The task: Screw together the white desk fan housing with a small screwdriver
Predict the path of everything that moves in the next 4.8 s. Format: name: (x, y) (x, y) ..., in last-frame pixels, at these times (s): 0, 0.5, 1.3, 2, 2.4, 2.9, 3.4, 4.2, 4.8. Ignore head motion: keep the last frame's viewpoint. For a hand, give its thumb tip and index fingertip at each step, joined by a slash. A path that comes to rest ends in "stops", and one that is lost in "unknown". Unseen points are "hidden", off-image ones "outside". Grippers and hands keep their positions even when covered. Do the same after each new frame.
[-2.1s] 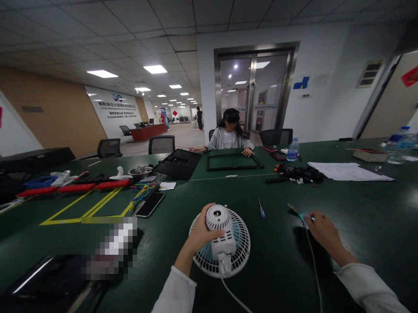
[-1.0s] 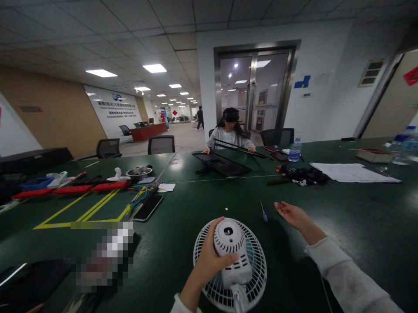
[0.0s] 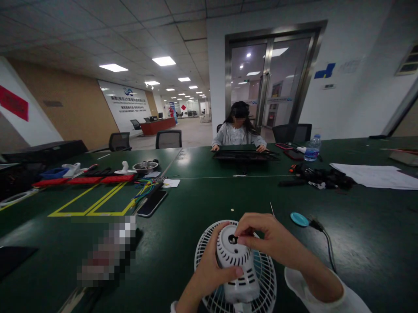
small blue-handled screwdriver: (272, 211) (272, 211) (272, 211) (272, 211) (272, 211) (272, 211) (272, 211) (284, 186) (243, 224)
right hand: (237, 239)/(237, 240) (237, 250)/(235, 256) (241, 251)/(234, 258) (247, 258)/(233, 262) (243, 257)/(234, 262) (246, 238)/(240, 241) (271, 220)/(274, 215) (293, 177)/(292, 180) (239, 209)/(244, 217)

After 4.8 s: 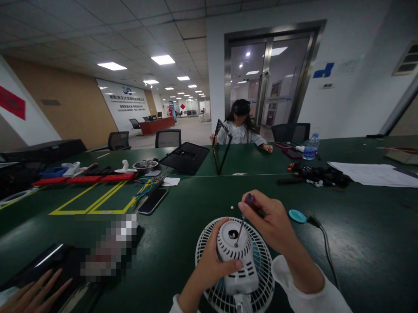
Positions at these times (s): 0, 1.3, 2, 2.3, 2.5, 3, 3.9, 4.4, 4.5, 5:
small blue-handled screwdriver: (244, 217) (244, 223) (243, 223) (244, 223) (242, 223) (239, 222) (240, 223) (243, 224) stops
right hand: (239, 204)/(244, 212) (239, 216)/(242, 221) (237, 215)/(231, 204) (252, 210)/(235, 198) (243, 212)/(231, 202) (243, 212)/(230, 197) (239, 214)/(231, 202) (239, 214)/(237, 203) (242, 214)/(234, 203) (239, 222)/(231, 207)

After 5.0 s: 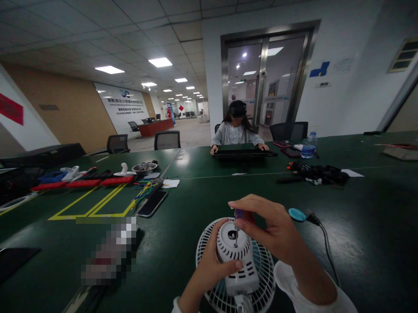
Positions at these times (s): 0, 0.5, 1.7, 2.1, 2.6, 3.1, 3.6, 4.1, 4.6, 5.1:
right hand: (236, 222)/(228, 207) (239, 218)/(230, 207) (244, 214)/(231, 205) (244, 214)/(231, 204) (240, 221)/(235, 213) (246, 215)/(235, 208) (247, 216)/(238, 209) (237, 216)/(237, 207) (247, 221)/(232, 205) (241, 220)/(242, 214)

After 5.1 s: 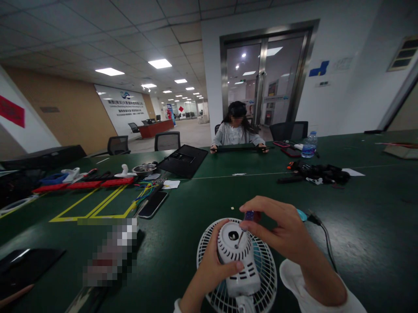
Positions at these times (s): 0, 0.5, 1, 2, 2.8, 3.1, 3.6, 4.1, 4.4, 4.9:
right hand: (242, 221)/(242, 214) (245, 220)/(236, 208) (246, 222)/(238, 210) (244, 222)/(240, 211) (250, 220)/(237, 212) (248, 223)/(237, 213) (248, 220)/(241, 209) (242, 221)/(245, 217) (242, 222)/(248, 222) (241, 223)/(237, 222)

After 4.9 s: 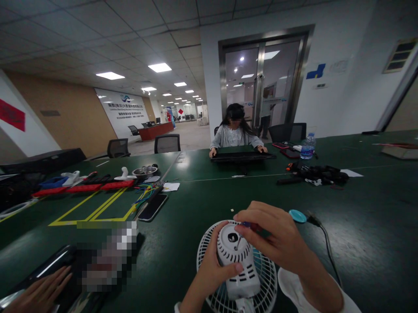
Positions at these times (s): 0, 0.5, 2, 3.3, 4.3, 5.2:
right hand: (239, 225)/(235, 224) (248, 226)/(229, 212) (240, 224)/(237, 215) (241, 226)/(248, 227) (239, 227)/(239, 224) (243, 224)/(243, 224)

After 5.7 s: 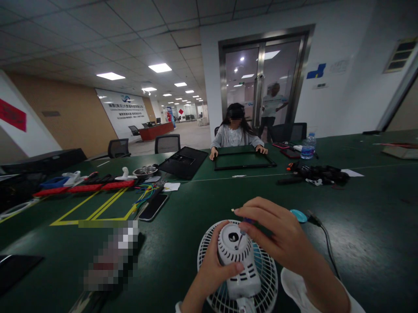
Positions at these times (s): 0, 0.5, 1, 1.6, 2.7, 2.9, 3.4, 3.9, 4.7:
right hand: (244, 223)/(235, 217) (247, 227)/(234, 221) (244, 225)/(236, 213) (240, 228)/(239, 219) (245, 228)/(231, 217) (245, 225)/(234, 215) (238, 228)/(238, 218) (241, 229)/(233, 222) (251, 228)/(236, 218)

